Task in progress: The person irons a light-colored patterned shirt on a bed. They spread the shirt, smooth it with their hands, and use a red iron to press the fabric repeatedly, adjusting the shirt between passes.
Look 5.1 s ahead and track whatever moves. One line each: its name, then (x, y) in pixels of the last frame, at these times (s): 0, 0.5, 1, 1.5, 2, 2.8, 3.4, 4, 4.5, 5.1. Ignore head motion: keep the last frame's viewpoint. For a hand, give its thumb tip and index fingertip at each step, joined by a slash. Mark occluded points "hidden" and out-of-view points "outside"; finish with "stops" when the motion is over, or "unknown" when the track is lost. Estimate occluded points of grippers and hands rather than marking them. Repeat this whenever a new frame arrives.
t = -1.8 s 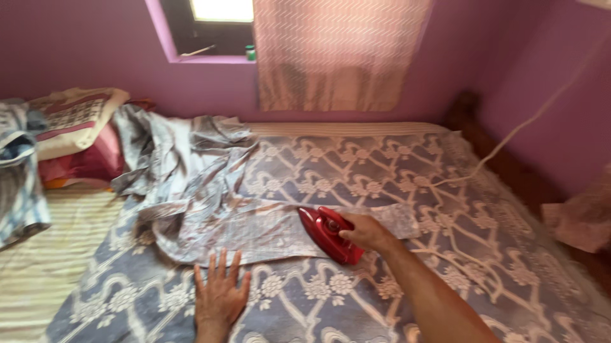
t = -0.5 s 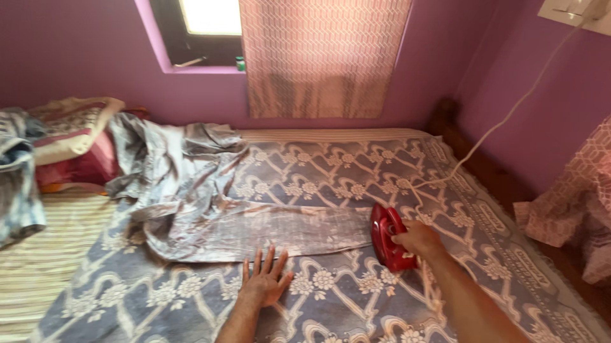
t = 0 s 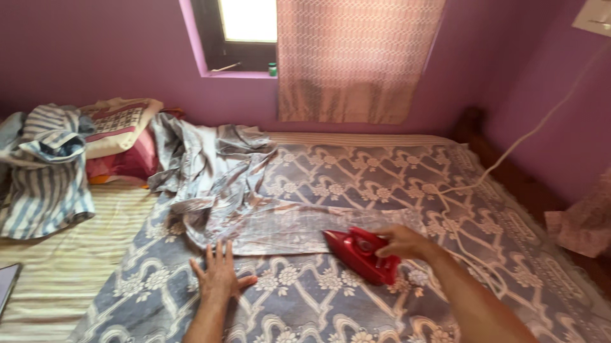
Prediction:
red corded iron: (363, 255) (286, 225) (291, 243) (266, 245) (401, 244) (412, 232) (399, 245) (382, 230) (378, 232) (372, 234)
left hand: (259, 282)/(229, 241) (262, 282)/(238, 239) (266, 282)/(220, 242) (264, 283)/(219, 241) (271, 276)/(258, 229) (305, 269)/(285, 242) (304, 267)/(287, 243) (304, 266)/(287, 242) (305, 264)/(288, 239) (299, 265)/(290, 239)
right hand: (380, 256)/(368, 235) (290, 226)/(289, 210) (303, 236)/(291, 225) (284, 240)/(273, 224) (399, 240)/(407, 229) (413, 229)/(422, 222) (412, 247)/(406, 227) (389, 230)/(385, 210) (374, 215)/(387, 224) (364, 220)/(373, 217)

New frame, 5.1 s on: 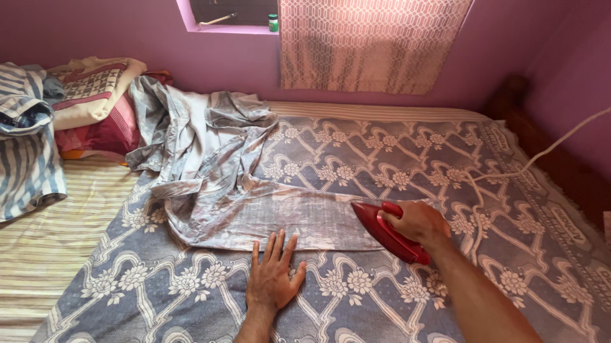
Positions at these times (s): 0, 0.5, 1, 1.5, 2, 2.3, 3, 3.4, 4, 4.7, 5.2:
red corded iron: (389, 232) (378, 227) (370, 222) (373, 226) (389, 233) (432, 232) (434, 228) (424, 236) (345, 234) (329, 219) (328, 219)
right hand: (380, 215)/(390, 211) (369, 214)/(378, 211) (362, 209)/(375, 208) (361, 215)/(374, 218) (382, 220)/(390, 214) (430, 214)/(440, 218) (433, 209)/(452, 214) (416, 225)/(428, 222) (337, 227)/(350, 224) (323, 204)/(333, 203) (321, 206)/(333, 203)

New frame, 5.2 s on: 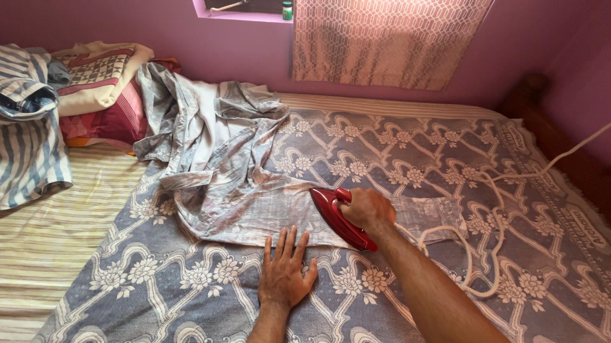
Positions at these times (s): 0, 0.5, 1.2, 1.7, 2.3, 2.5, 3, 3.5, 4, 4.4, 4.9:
right hand: (335, 204)/(347, 201) (336, 208)/(347, 209) (336, 199)/(350, 204) (336, 201)/(350, 200) (336, 202)/(350, 202) (336, 204)/(352, 204) (336, 210)/(352, 213) (337, 212)/(354, 214) (336, 209)/(353, 211) (337, 202)/(354, 206) (337, 201)/(354, 201)

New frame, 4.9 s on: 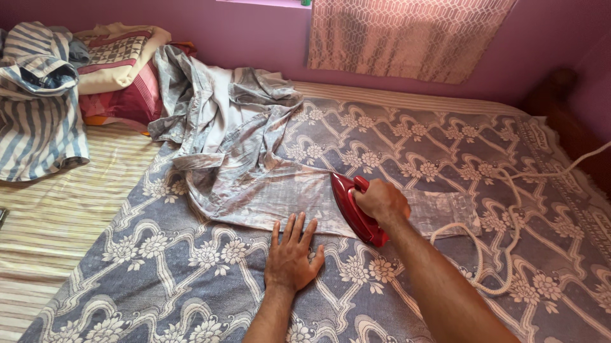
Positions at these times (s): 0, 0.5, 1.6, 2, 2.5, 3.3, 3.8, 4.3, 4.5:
red corded iron: (356, 209) (358, 217) (419, 230) (418, 228) (418, 227) (428, 230) (428, 230) (424, 228) (396, 218)
right hand: (351, 192)/(367, 194) (354, 205)/(368, 209) (412, 213)/(427, 208) (413, 210)/(428, 206) (413, 209)/(427, 204) (477, 231)/(508, 219) (441, 191)/(441, 171) (433, 227)/(435, 216) (411, 216)/(409, 207)

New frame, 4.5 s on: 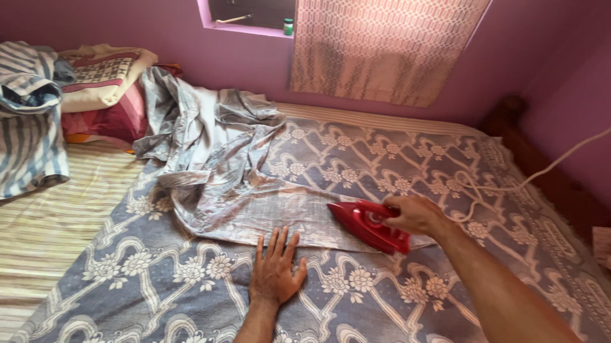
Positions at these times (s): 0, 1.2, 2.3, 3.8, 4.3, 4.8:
red corded iron: (371, 226) (364, 224) (447, 236) (276, 234) (245, 240) (325, 238)
left hand: (303, 260)/(294, 231) (302, 260)/(291, 231) (298, 261)/(288, 232) (215, 260)/(196, 232) (212, 260)/(191, 232) (217, 262)/(201, 234)
right hand: (384, 223)/(382, 215) (368, 217)/(374, 212) (450, 229)/(457, 223) (281, 224)/(285, 222) (253, 229)/(253, 227) (325, 229)/(330, 227)

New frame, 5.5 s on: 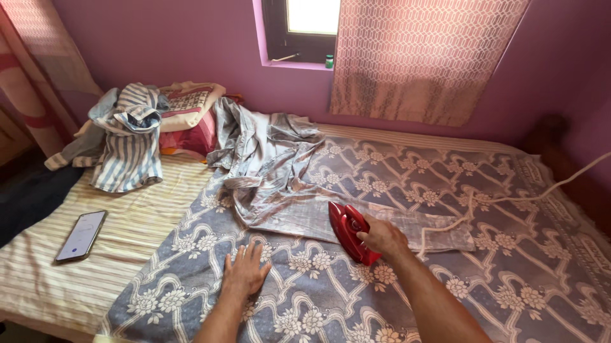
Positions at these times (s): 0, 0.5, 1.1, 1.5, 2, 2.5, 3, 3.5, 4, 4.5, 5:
red corded iron: (352, 232) (352, 231) (342, 218) (385, 230) (466, 248) (463, 247) stops
left hand: (270, 264)/(258, 240) (275, 239)/(302, 219) (289, 244)/(309, 227) (292, 244)/(309, 229) (276, 243)/(304, 226) (290, 265)/(305, 231) (327, 252)/(315, 230) stops
right hand: (357, 235)/(360, 219) (354, 228)/(354, 217) (344, 214)/(343, 205) (386, 225)/(392, 217) (467, 243)/(476, 234) (463, 244)/(475, 229) (466, 242)/(479, 228) (469, 246)/(482, 229) (465, 248)/(480, 230) stops

